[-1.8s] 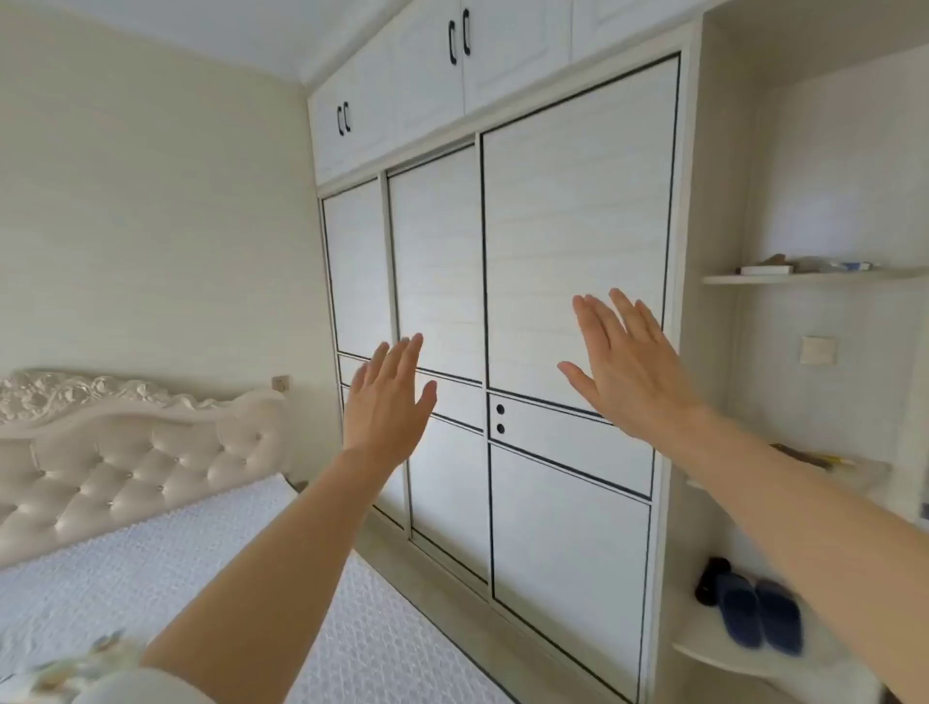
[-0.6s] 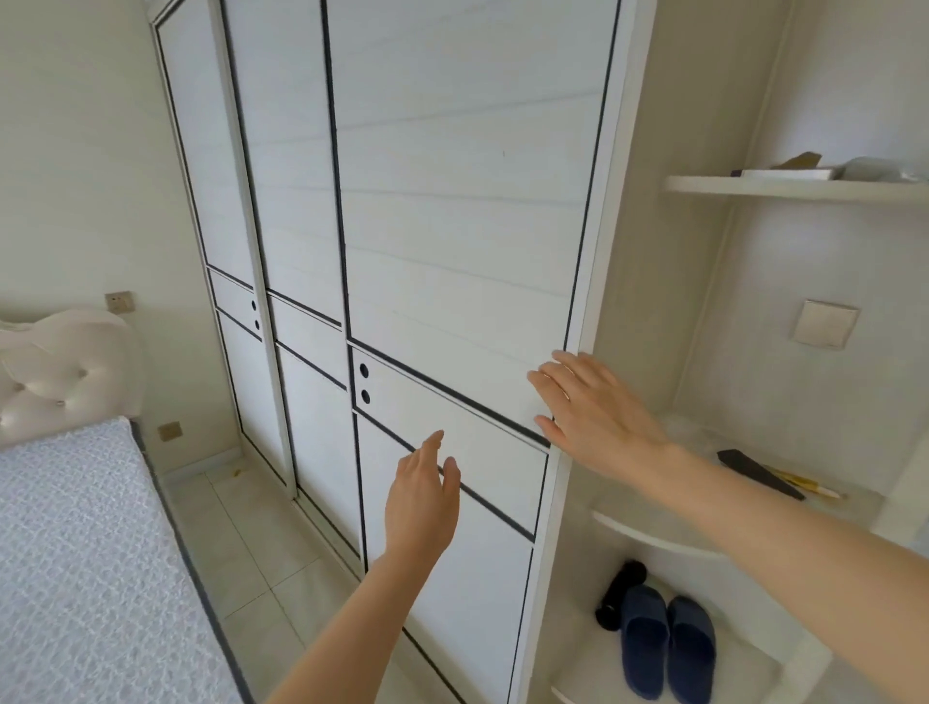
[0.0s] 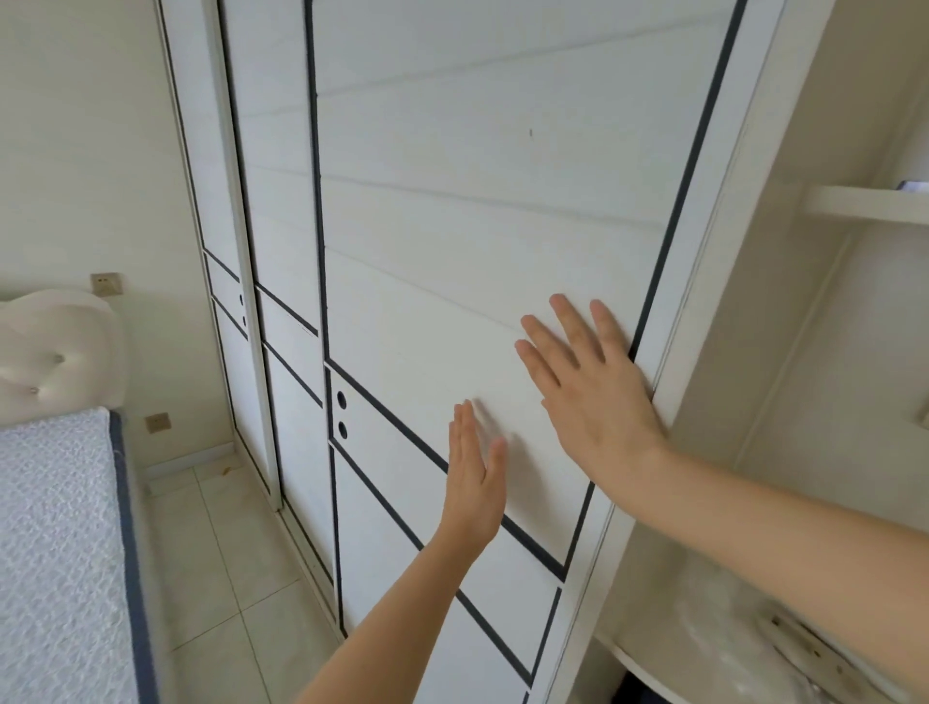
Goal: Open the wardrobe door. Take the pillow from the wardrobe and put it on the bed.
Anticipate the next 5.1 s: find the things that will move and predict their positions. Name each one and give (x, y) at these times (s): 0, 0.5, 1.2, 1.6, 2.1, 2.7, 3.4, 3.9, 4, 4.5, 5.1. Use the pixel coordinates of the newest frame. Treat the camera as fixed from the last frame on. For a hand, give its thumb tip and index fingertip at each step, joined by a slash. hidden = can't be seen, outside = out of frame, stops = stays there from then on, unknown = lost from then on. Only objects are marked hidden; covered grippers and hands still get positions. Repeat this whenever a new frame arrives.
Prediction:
white sliding wardrobe door with black trim: (450, 348) (437, 340) (389, 324) (353, 306) (314, 280) (287, 263) (279, 259) (291, 262) stops
grey pillow with blue quilted panel: hidden hidden (630, 424) (630, 424) (630, 424) (630, 424) (630, 424) (630, 424) (630, 424) (630, 424) (524, 464)
left hand: (500, 433)/(466, 401) (492, 417)/(460, 390) (420, 365)/(397, 343) (380, 340)/(361, 322) (338, 311)/(324, 297) (307, 292)/(296, 279) (300, 289)/(291, 277) (298, 295)/(304, 284) (314, 307)/(321, 295) (416, 358)/(421, 349) (438, 357)/(404, 354)
right hand: (542, 395)/(519, 329) (510, 403)/(498, 325) (426, 352)/(411, 288) (385, 323)/(368, 271) (343, 304)/(326, 253) (306, 281)/(291, 239) (293, 272)/(290, 236) (315, 263)/(316, 261) (347, 281)/(347, 278) (476, 350)/(480, 344) (516, 336)/(536, 335)

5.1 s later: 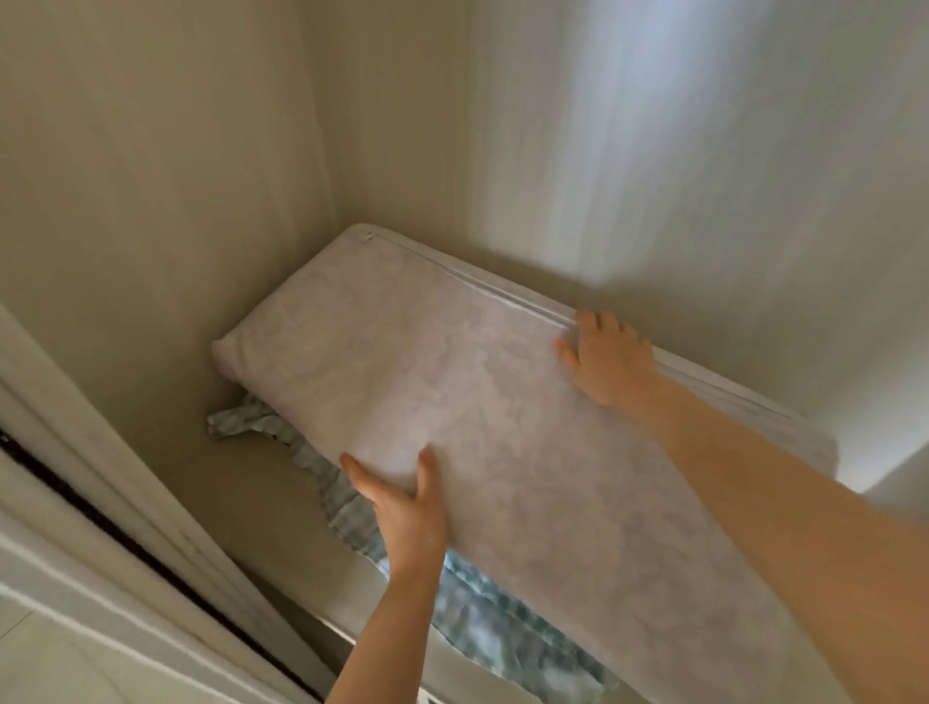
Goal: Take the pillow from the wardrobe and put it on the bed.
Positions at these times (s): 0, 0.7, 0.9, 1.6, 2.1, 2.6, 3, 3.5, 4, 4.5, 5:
grey pillow with blue quilted panel: (523, 450) (522, 448) (511, 427) (496, 436) (348, 477) outside outside outside outside outside outside
left hand: (427, 446)/(342, 451) (431, 448)/(387, 436) (436, 438)/(379, 419) unknown
right hand: (559, 341)/(585, 322) (590, 328)/(623, 338) (624, 330)/(651, 350) outside/(880, 543) outside unknown

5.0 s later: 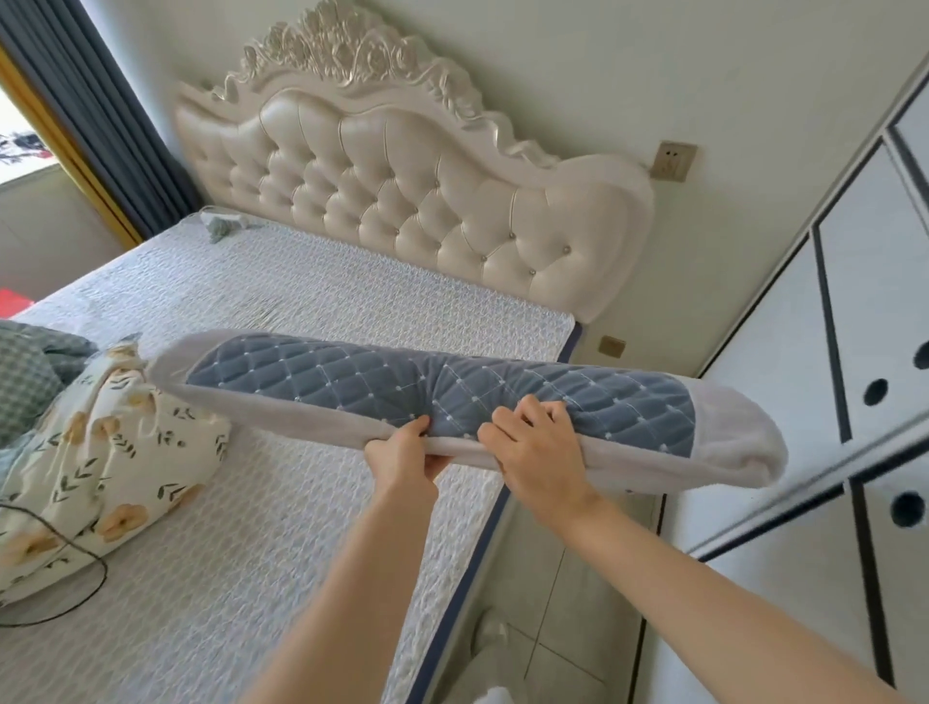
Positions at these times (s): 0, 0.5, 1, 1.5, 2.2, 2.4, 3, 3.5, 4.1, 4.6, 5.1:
grey pillow with blue quilted panel: (464, 406) (452, 294) (498, 244) (464, 252) (439, 285) (435, 288) (425, 294) (425, 292) (427, 288) (430, 278) (430, 278)
left hand: (435, 423)/(416, 428) (422, 293)/(408, 285) (453, 209)/(444, 208) (427, 222)/(370, 226) (396, 279)/(366, 288) (392, 283)/(366, 291) (435, 314)/(403, 322) (436, 317)/(413, 349) (440, 317)/(414, 334) (463, 307)/(459, 312) (459, 333)/(455, 328)
right hand: (511, 432)/(496, 444) (543, 270)/(545, 276) (568, 197)/(549, 227) (501, 204)/(511, 189) (436, 246)/(434, 237) (428, 245)/(424, 242) (475, 287)/(478, 271) (502, 295)/(535, 304) (499, 295)/(531, 291) (487, 274)/(482, 263) (474, 295)/(457, 293)

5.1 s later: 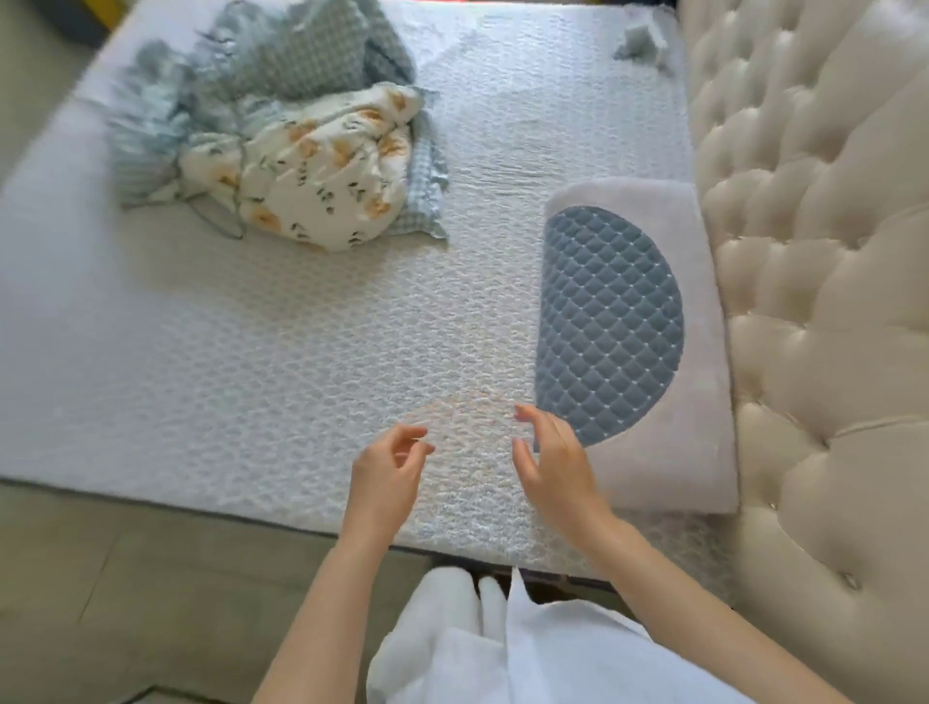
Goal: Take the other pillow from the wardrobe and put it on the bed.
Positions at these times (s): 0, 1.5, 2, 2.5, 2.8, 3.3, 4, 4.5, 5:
left hand: (424, 443)/(431, 434) outside outside outside outside outside outside outside unknown
right hand: (516, 439)/(514, 407) outside outside outside outside outside outside outside unknown

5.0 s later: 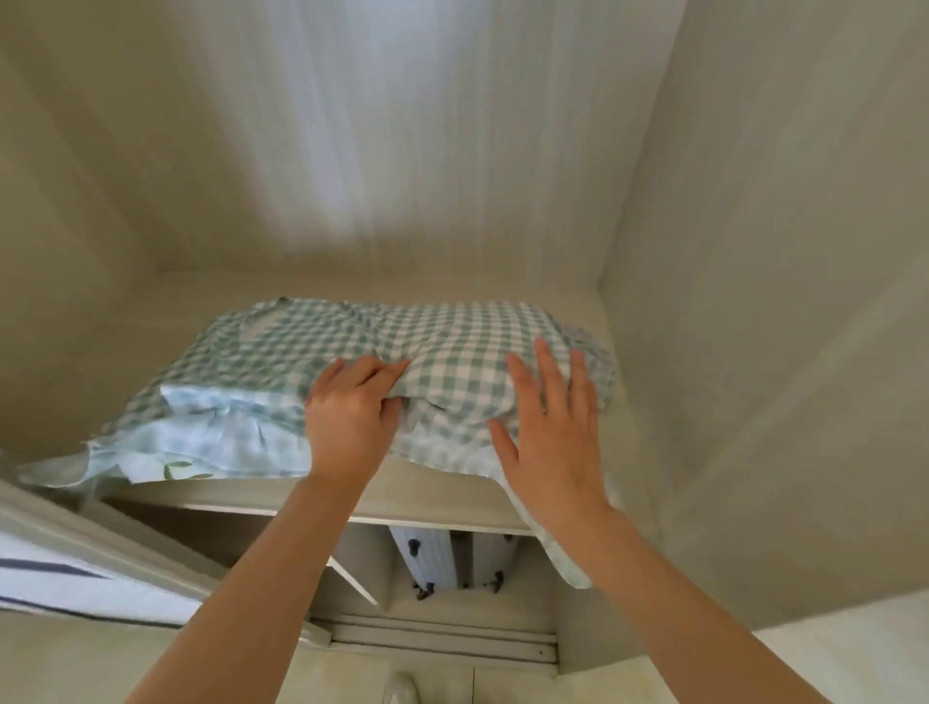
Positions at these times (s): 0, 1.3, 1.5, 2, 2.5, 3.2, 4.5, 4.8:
floral and green gingham ruffled pillow: (370, 370) (421, 373) (438, 360) (451, 447) outside outside outside outside
left hand: (383, 393)/(397, 364) (459, 306)/(447, 229) (440, 264)/(410, 201) (364, 395)/(257, 366) outside unknown
right hand: (491, 416)/(513, 352) (571, 362)/(594, 327) (575, 347)/(624, 312) (578, 350)/(571, 343) (472, 494)/(473, 446) outside outside outside

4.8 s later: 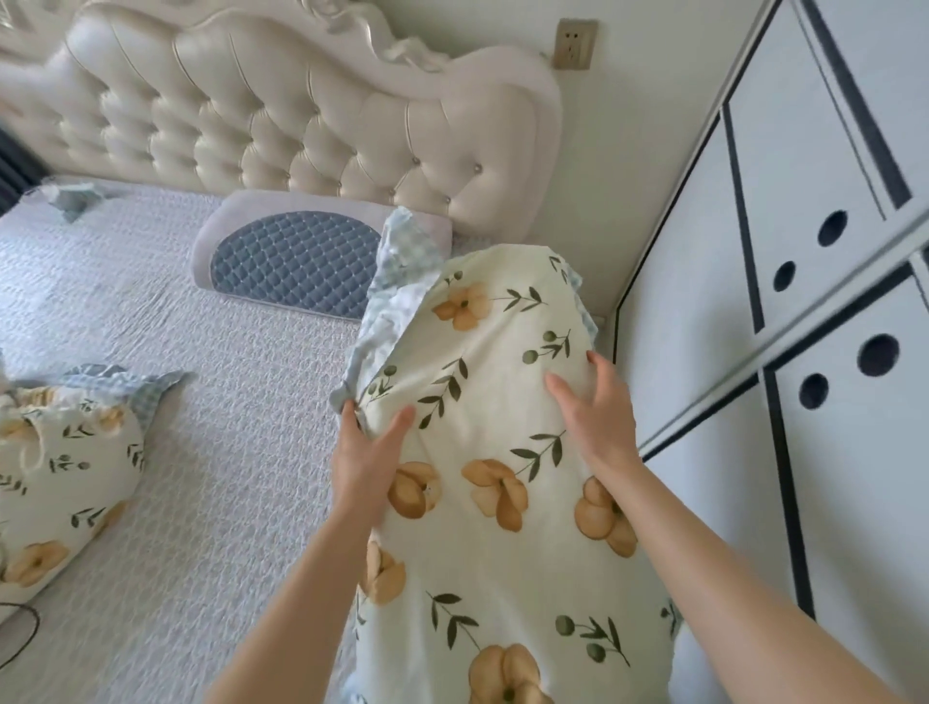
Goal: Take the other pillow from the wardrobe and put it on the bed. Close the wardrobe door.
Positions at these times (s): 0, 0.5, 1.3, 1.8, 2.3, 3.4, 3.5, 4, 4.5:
floral and green gingham ruffled pillow: (493, 472) (455, 286) (414, 180) (366, 176) (297, 169) (297, 190) (297, 189) (295, 165) (318, 154)
left hand: (411, 404)/(353, 394) (355, 246)/(343, 278) (304, 214)/(313, 245) (276, 233)/(292, 270) (258, 181)/(215, 193) (340, 233)/(322, 272) (341, 234)/(323, 272) (370, 260)/(368, 269) (396, 283)/(388, 276)
right hand: (549, 370)/(587, 348) (486, 227)/(521, 212) (405, 136)/(415, 117) (364, 155)/(371, 142) (282, 124)/(287, 112) (363, 200)/(365, 170) (364, 201)/(367, 171) (378, 208)/(368, 188) (390, 232)/(368, 231)

